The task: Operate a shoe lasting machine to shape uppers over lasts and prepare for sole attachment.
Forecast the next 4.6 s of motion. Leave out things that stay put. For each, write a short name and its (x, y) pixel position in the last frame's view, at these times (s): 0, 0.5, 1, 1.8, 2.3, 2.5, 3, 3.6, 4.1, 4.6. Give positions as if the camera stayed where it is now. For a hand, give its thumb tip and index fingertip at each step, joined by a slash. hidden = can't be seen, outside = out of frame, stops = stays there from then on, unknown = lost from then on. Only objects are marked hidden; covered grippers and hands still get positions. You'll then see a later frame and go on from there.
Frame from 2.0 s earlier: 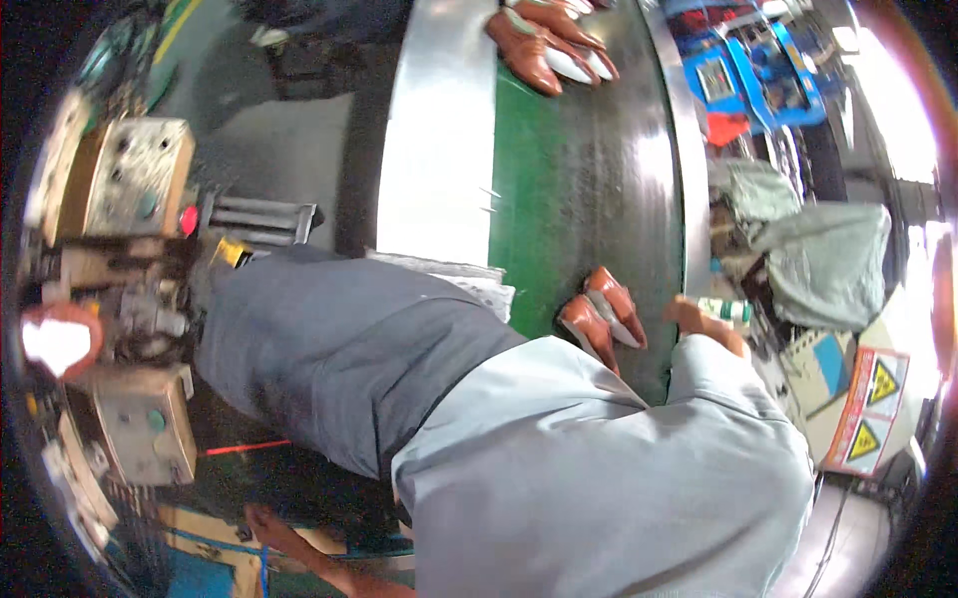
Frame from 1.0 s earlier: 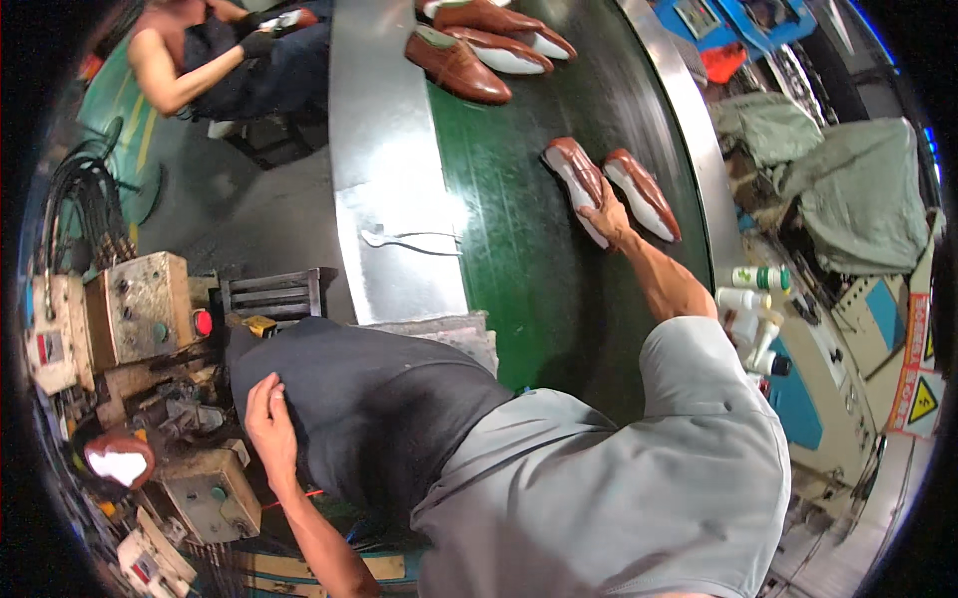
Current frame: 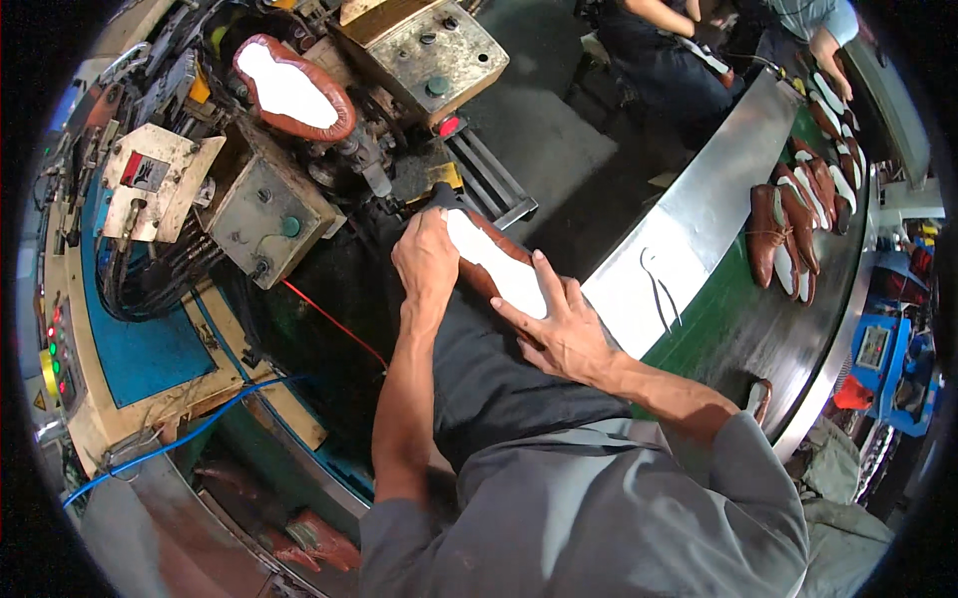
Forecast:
brown leather shoe with white insole: (293, 88) (293, 88) (293, 88) (256, 125) (290, 288) (325, 303) (347, 271) (365, 233) (401, 263) (440, 315)
brown leather shoe with white insole: (494, 266) (486, 259) (482, 262) (329, 57) (300, 70) (300, 67) (277, 79) hidden hidden (233, 74)
left hand: (444, 213)/(439, 216) (431, 216)/(438, 198) (426, 220)/(428, 209) (240, 124)/(254, 106) (241, 320)/(305, 261) (279, 321)/(335, 280) (332, 284)/(315, 256) (355, 238)/(337, 219) (401, 262)/(366, 240) (407, 299)/(408, 276)
right hand: (529, 339)/(492, 301) (509, 340)/(483, 294) (517, 336)/(478, 294) (357, 114)/(300, 71) (324, 126)/(279, 92) (318, 129)/(283, 90) (280, 135)/(252, 93) (227, 85)/(223, 49) (344, 233)/(372, 188) (411, 275)/(407, 239)

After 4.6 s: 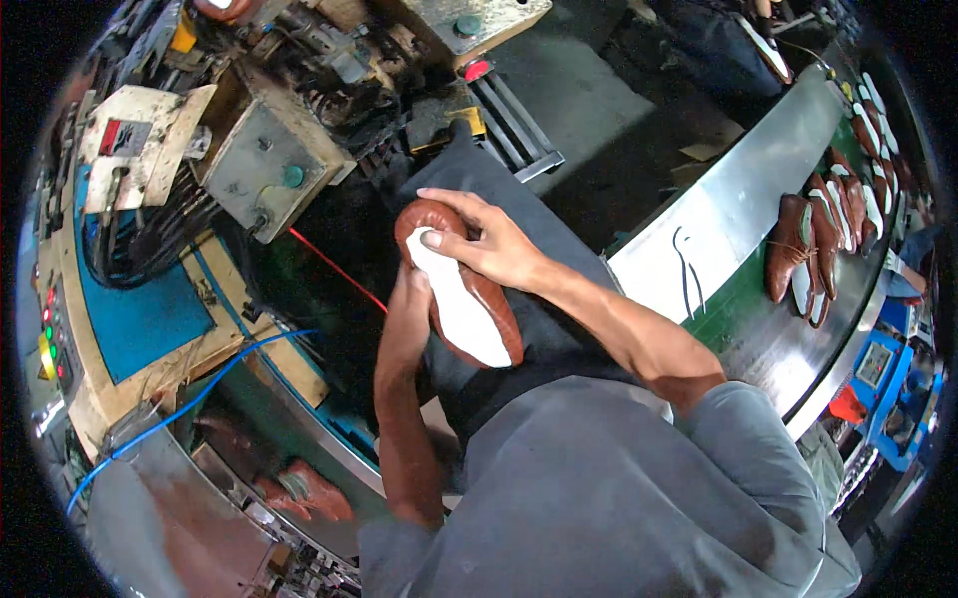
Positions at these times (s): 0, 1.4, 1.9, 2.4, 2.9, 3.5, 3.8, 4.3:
brown leather shoe with white insole: (457, 287) (448, 282) (332, 391) (321, 475) hidden hidden hidden (312, 478)
brown leather shoe with white insole: (773, 410) (773, 410) (773, 410) (773, 410) (773, 410) (802, 445) (794, 439) (573, 237)
left hand: (421, 267)/(422, 238) (471, 323)/(420, 266) (340, 406)/(316, 393) (368, 476)/(344, 459) (356, 297)/(353, 283) (445, 206)/(448, 186) (568, 237)/(576, 220) (595, 168)/(594, 136)
right hand: (428, 243)/(425, 200) (423, 248)/(458, 169) (469, 209)/(463, 191) (603, 184)/(599, 171) (760, 424)/(761, 428) (703, 442)/(719, 451) (700, 410)/(716, 423) (596, 297)/(626, 232)

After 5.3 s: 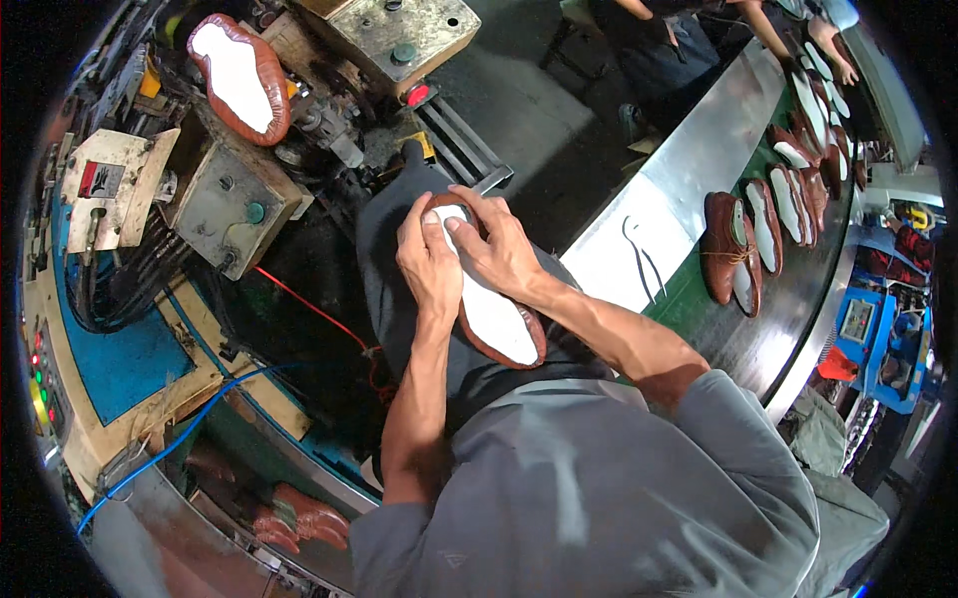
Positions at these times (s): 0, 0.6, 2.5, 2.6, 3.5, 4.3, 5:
brown leather shoe with white insole: (238, 78) (238, 78) (220, 243) (226, 250) (292, 253) (301, 207) (407, 241)
brown leather shoe with white insole: (485, 284) (486, 281) (207, 58) (207, 59) (202, 52) (202, 42) (203, 33)
left hand: (430, 214)/(429, 195) (439, 229)/(437, 208) (226, 289)/(230, 246) (225, 295)/(235, 253) (321, 286)/(255, 268) (317, 242)/(263, 220) (401, 271)/(367, 216)
right hand: (452, 225)/(457, 186) (468, 225)/(469, 197) (259, 106)/(200, 96) (259, 109)/(202, 98) (219, 84)/(198, 68) (186, 69)/(179, 51) (389, 172)/(381, 123)

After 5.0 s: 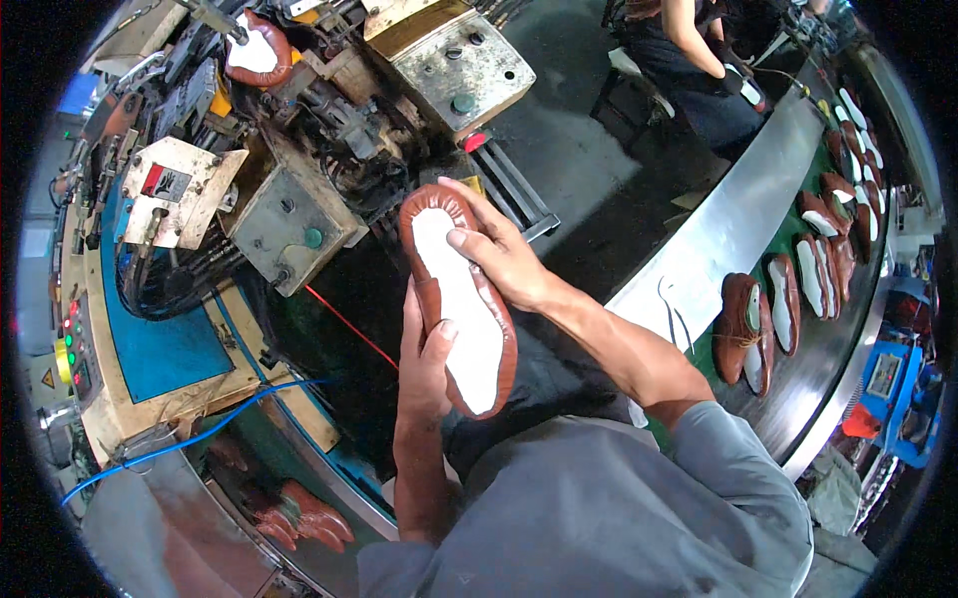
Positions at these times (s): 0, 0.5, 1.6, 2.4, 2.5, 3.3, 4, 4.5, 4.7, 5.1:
brown leather shoe with white insole: (458, 299) (365, 359) (308, 506) hidden hidden hidden (305, 515) stops
brown leather lace-up shoe with white insole: hidden hidden hidden (748, 346) (748, 346) (749, 333) (506, 341) (515, 335) (514, 331) (516, 328)
left hand: (449, 324)/(422, 268) (452, 362)/(378, 321) (345, 490)/(322, 479) (385, 337)/(385, 327) (405, 325)/(403, 315) (540, 277)/(542, 250) (488, 288)/(472, 251) (489, 302)/(480, 250) (476, 263)/(476, 239) (483, 263)/(484, 247)
right hand: (447, 238)/(441, 185) (413, 294)/(403, 227) (412, 255)/(417, 252) (769, 393)/(769, 397) (779, 419)/(778, 423) (751, 330)/(730, 316) (520, 310)/(523, 284) (538, 296)/(533, 295) (517, 292)/(516, 263) (490, 286)/(491, 248)

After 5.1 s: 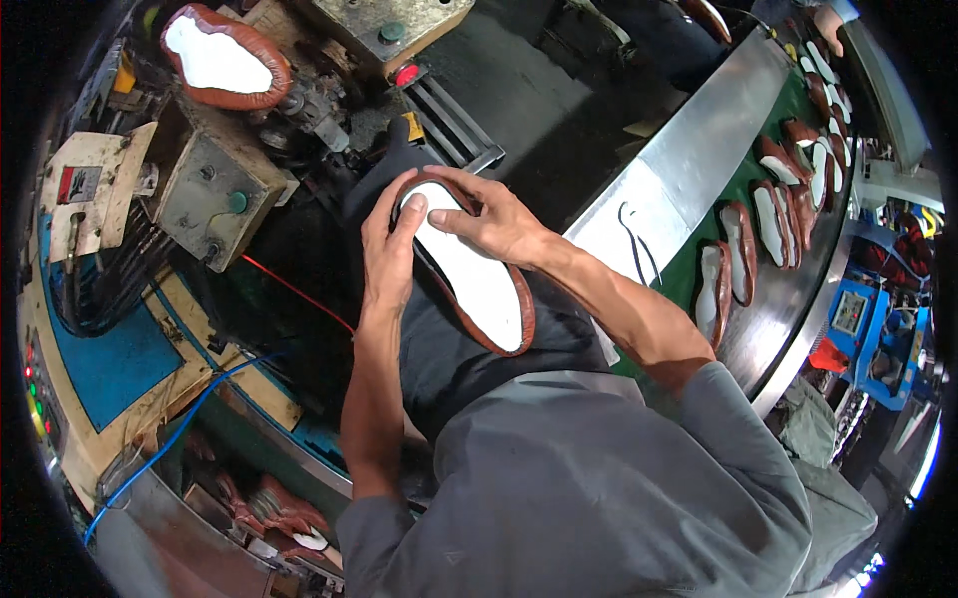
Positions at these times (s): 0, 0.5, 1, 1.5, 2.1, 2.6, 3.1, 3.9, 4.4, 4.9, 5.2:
brown leather lace-up shoe with white insole: (465, 263) (460, 267) (416, 251) (425, 250) (412, 259) (417, 248) (420, 254) (406, 275) (375, 324) (422, 249) (414, 252)
metal lasting pliers: (636, 242) (636, 242) (636, 242) (642, 244) (420, 231) (439, 215) (415, 204) (424, 270) (443, 232) (475, 259) (441, 280)
left hand: (421, 195)/(422, 178) (423, 202)/(412, 174) (414, 266)/(400, 232) (445, 253)/(396, 229) (438, 256)/(385, 241) (410, 229)/(393, 226) (413, 233)/(382, 227) (457, 295)/(395, 251) (347, 339)/(316, 271) (453, 286)/(430, 254) (451, 297)/(404, 275)
right hand: (431, 219)/(430, 178) (434, 218)/(429, 173) (544, 184)/(550, 153) (646, 234)/(639, 229) (461, 229)/(481, 215) (470, 226)/(503, 219) (438, 212)/(465, 201) (456, 275)/(482, 266) (482, 240)/(508, 239) (513, 264)/(508, 238) (478, 273)/(477, 249)

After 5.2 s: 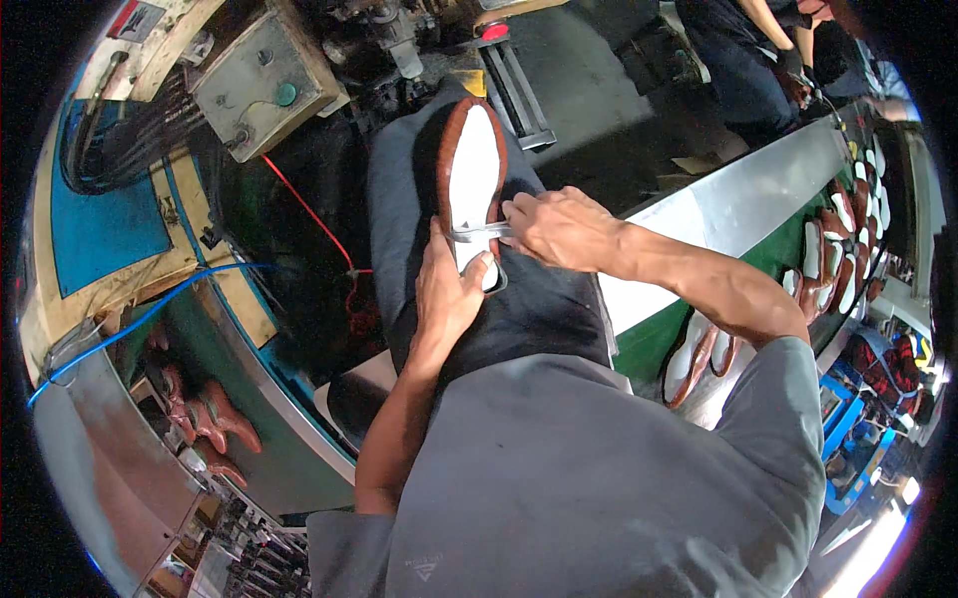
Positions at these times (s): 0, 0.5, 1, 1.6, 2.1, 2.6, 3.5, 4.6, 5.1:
brown leather shoe with white insole: outside outside outside outside outside outside outside outside (188, 109)
brown leather lace-up shoe with white insole: (472, 194) (480, 189) (477, 191) (486, 193) (493, 187) (475, 194) (398, 232) (557, 9) outside
metal lasting pliers: (486, 232) (512, 227) (489, 187) (515, 143) (507, 174) (643, 242) (645, 280) (645, 280) hidden
left hand: (479, 255)/(439, 218) (463, 221)/(446, 194) (471, 230)/(442, 191) (470, 186)/(455, 158) (513, 208)/(459, 154) (476, 225)/(477, 144) (336, 207)/(338, 199) outside (174, 168)/(274, 109)
right hand: (516, 241)/(522, 218) (538, 241)/(554, 229) (505, 212)/(525, 212) (537, 181)/(532, 144) (551, 186)/(540, 162) (648, 259)/(655, 246) (463, 294)/(398, 270) (575, 125)/(559, 39) outside

